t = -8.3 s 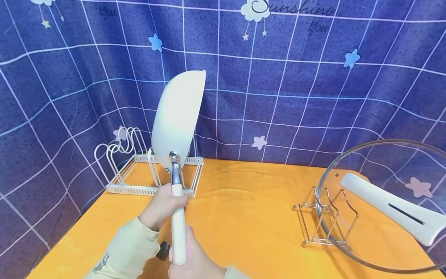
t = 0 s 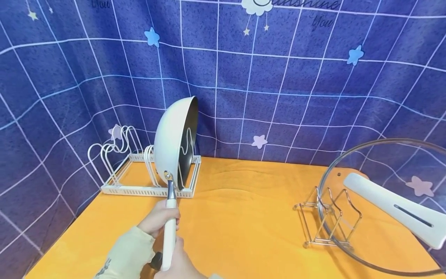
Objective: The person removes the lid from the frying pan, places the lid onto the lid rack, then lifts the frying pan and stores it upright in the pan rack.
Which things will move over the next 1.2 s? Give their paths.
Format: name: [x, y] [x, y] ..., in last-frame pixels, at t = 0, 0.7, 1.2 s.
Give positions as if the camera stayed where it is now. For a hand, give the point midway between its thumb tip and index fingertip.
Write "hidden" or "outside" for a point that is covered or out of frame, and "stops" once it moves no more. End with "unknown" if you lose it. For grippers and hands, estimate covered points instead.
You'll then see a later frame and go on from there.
left hand: [175, 212] [175, 211] [170, 201]

